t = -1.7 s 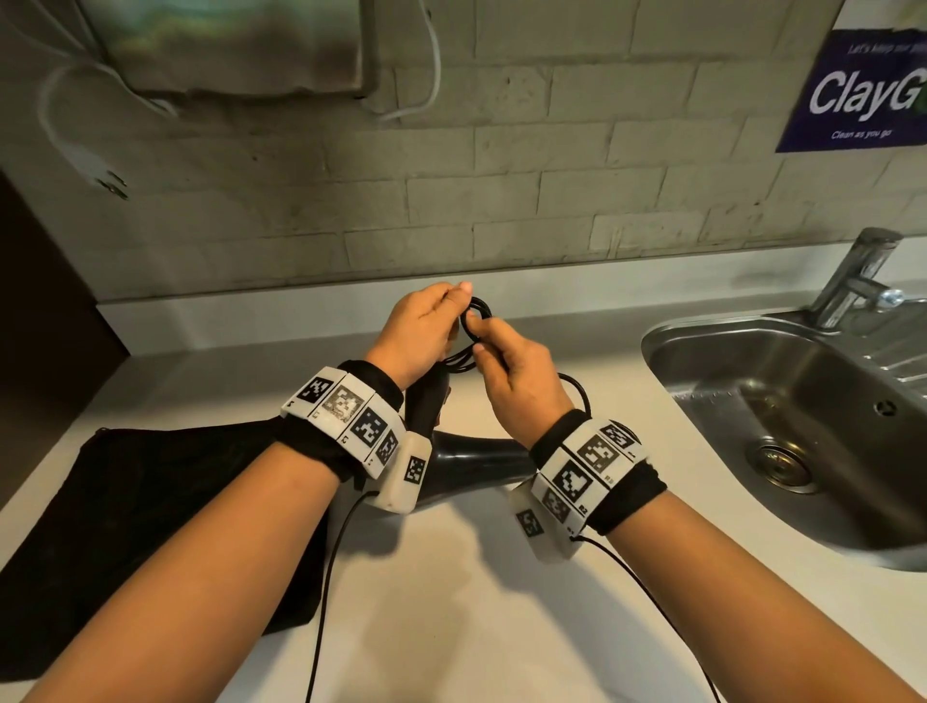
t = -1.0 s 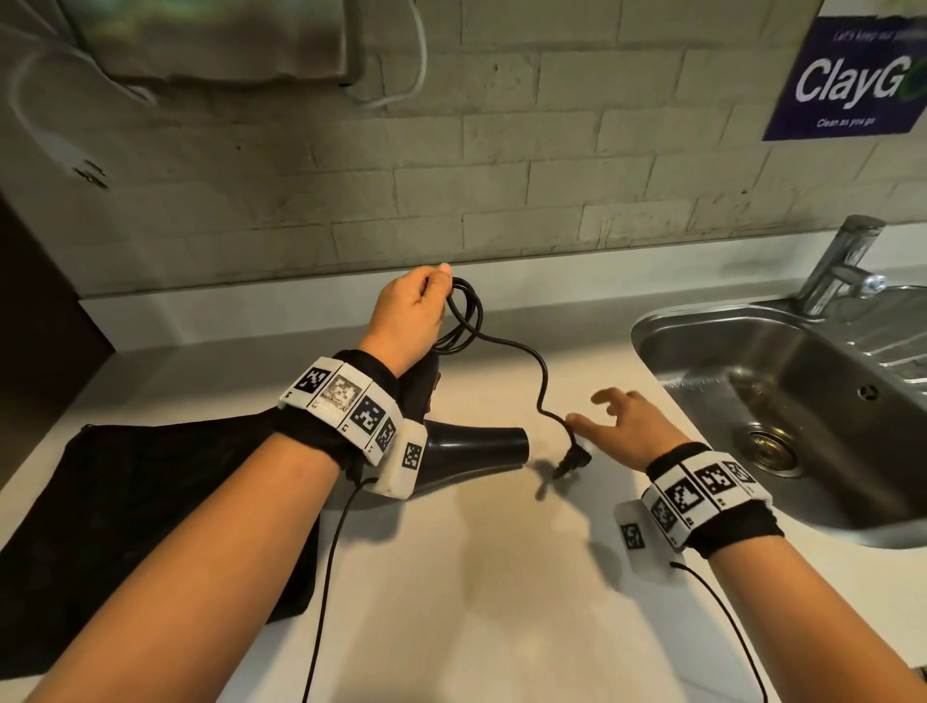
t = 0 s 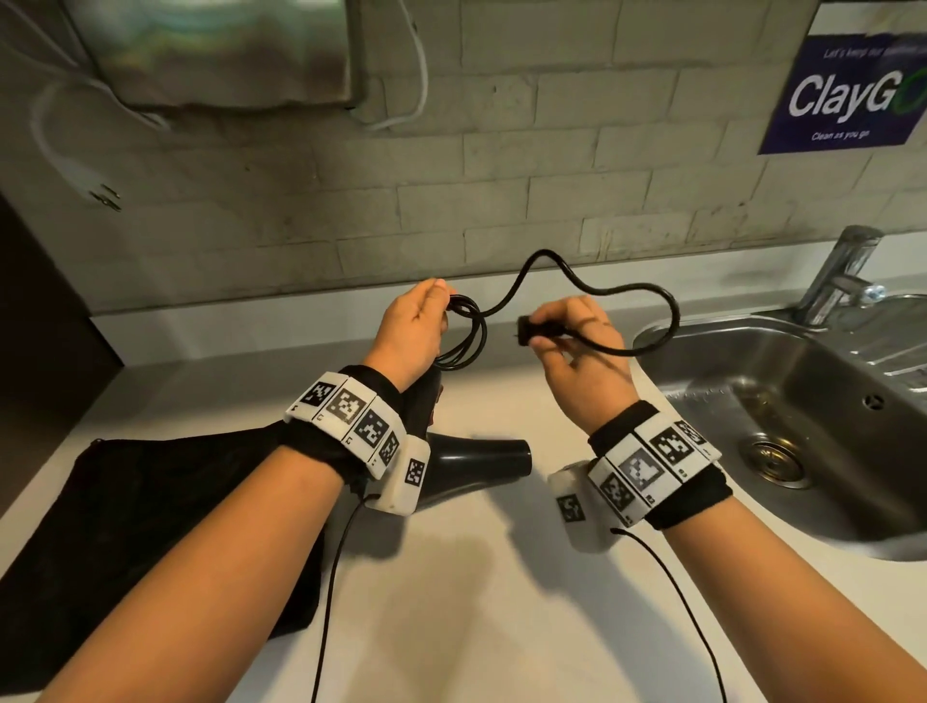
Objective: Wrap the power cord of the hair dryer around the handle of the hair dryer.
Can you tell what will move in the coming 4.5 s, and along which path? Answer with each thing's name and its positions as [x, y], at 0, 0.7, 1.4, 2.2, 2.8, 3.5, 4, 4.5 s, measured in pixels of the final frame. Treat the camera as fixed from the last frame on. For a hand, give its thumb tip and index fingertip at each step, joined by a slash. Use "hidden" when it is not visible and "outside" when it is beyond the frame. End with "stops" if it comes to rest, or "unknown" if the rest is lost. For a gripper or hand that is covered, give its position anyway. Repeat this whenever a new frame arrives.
left hand: [441, 281]/[460, 301] [440, 280]/[460, 296] [446, 283]/[463, 313] [443, 279]/[457, 317] [435, 283]/[449, 316] [459, 300]/[460, 312] [466, 309]/[482, 295] [447, 287]/[455, 313]
right hand: [540, 335]/[531, 323] [456, 345]/[462, 329] [461, 340]/[449, 297] [553, 431]/[561, 424] [505, 375]/[500, 390] [484, 370]/[465, 370] [478, 279]/[471, 307] [473, 320]/[466, 334]

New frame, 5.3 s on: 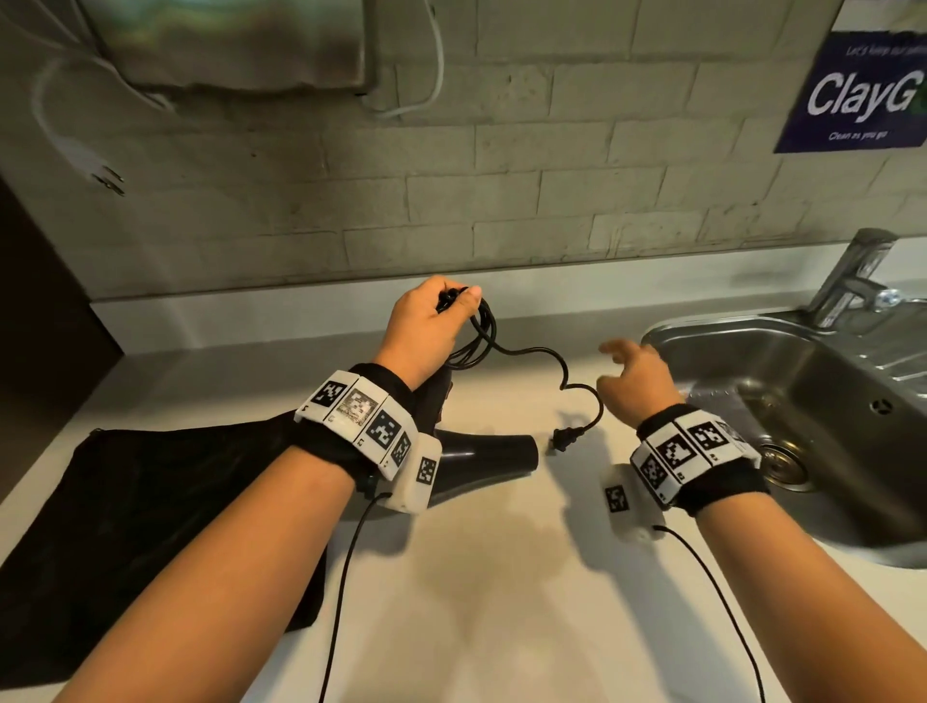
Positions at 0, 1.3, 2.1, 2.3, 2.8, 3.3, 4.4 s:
black power cord with plug: [478, 333] [477, 312] [485, 320] [484, 323] [473, 330] [474, 334] [476, 340]
left hand: [472, 284]/[473, 295] [457, 278]/[460, 304] [465, 288]/[472, 311] [464, 286]/[478, 308] [457, 274]/[464, 309] [468, 284]/[468, 314] [480, 304]/[481, 305]
right hand: [608, 380]/[600, 347] [500, 321]/[497, 308] [468, 327]/[470, 293] [470, 328]/[460, 296] [558, 388]/[564, 410] [503, 370]/[479, 348] [500, 367]/[471, 350]

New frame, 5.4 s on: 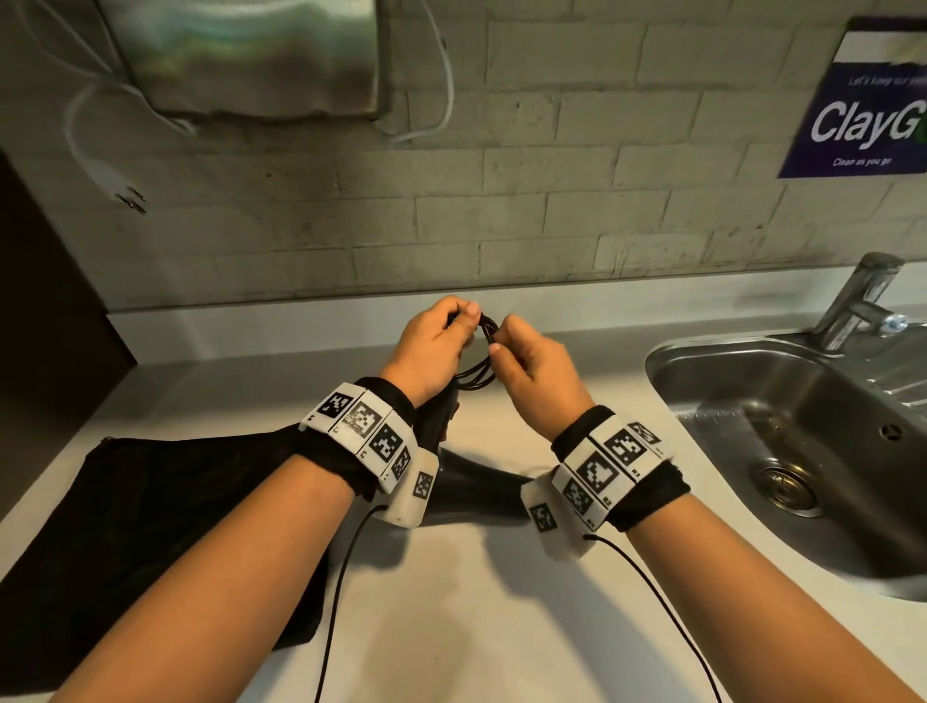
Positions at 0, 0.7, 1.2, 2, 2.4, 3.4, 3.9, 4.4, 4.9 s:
left hand: [474, 301]/[484, 320] [480, 313]/[479, 315] [475, 306]/[478, 316] [469, 306]/[481, 321] [471, 305]/[486, 320] [470, 301]/[483, 324] [491, 316]/[482, 333] [490, 330]/[490, 317] [488, 324]/[496, 314]
right hand: [491, 345]/[498, 357] [567, 366]/[544, 352] [564, 452]/[557, 453] [496, 366]/[474, 350] [481, 342]/[493, 317] [531, 373]/[529, 377] [554, 435]/[557, 437] [503, 358]/[491, 360] [522, 287]/[510, 302]

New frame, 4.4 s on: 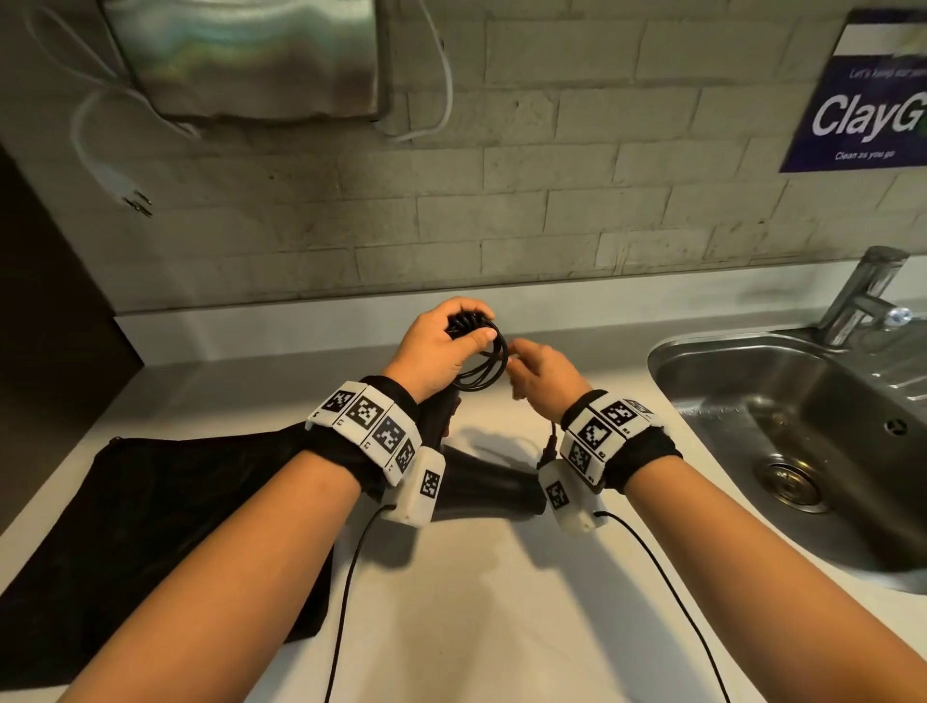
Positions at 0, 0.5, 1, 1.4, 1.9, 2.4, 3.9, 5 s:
black power cord with plug: [481, 352] [484, 352] [484, 350] [482, 342] [483, 340] [486, 327] [480, 340] [476, 356]
left hand: [491, 327]/[491, 314] [489, 321]/[496, 311] [484, 315]/[486, 315] [470, 303]/[477, 310] [468, 301]/[479, 306] [466, 298]/[474, 306] [459, 301]/[477, 309] [487, 316]/[488, 315]
right hand: [504, 355]/[493, 357] [522, 284]/[511, 299] [509, 292]/[497, 302] [549, 381]/[545, 386] [569, 400]/[575, 418] [496, 335]/[511, 317] [516, 375]/[519, 397] [478, 332]/[487, 335]

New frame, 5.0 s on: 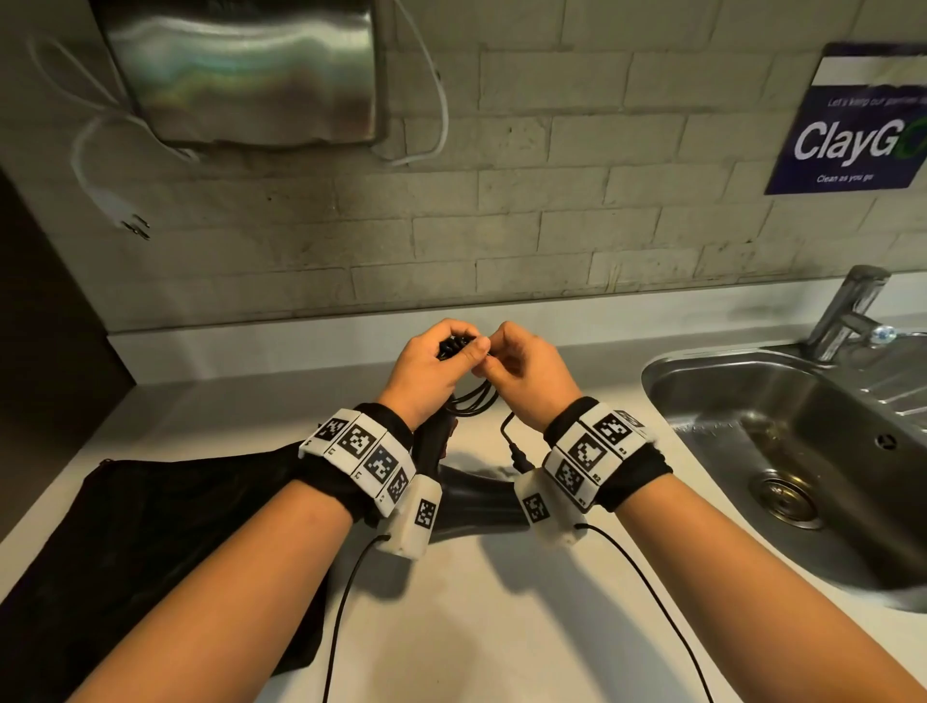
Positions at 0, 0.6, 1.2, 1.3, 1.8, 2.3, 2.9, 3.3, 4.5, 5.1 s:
black power cord with plug: [472, 377] [474, 380] [476, 380] [476, 382] [478, 381] [479, 369] [481, 357] [478, 349] [483, 359] [475, 371]
left hand: [483, 337]/[484, 337] [484, 351]/[489, 342] [494, 351]/[492, 348] [497, 355]/[500, 346] [486, 338]/[485, 354] [473, 326]/[476, 333] [466, 317]/[475, 322] [461, 314]/[472, 319] [471, 325]/[483, 325] [469, 328]/[487, 336]
right hand: [474, 353]/[483, 357] [505, 385]/[490, 395] [499, 333]/[497, 338] [501, 330]/[499, 336] [503, 346]/[506, 349] [539, 420]/[539, 427] [550, 366]/[543, 355] [495, 345]/[497, 334] [467, 354]/[483, 325] [502, 390]/[511, 392]

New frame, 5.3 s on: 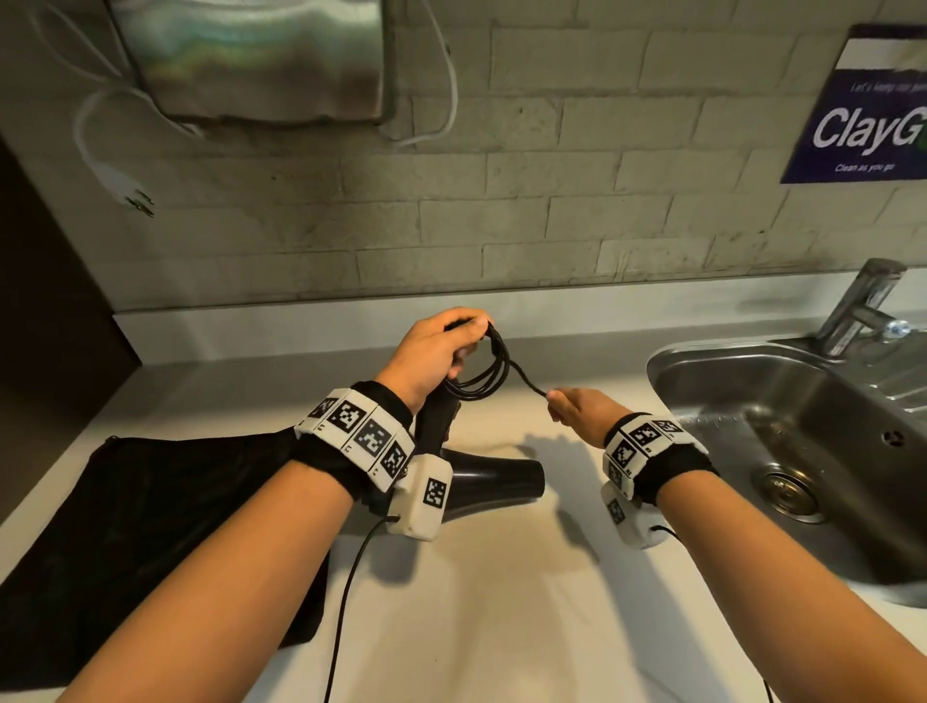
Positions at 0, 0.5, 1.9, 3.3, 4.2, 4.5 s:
black power cord with plug: [482, 362] [478, 359] [481, 355] stops
left hand: [481, 320]/[495, 324] [489, 327]/[492, 319] [490, 317]/[493, 327] [486, 304]/[498, 313] [488, 314]/[491, 306] [472, 301]/[487, 308]
right hand: [548, 392]/[554, 422] [501, 407]/[484, 391] [518, 323]/[518, 340] [488, 338]/[481, 330] [479, 351]/[471, 314] [486, 362]/[479, 377]

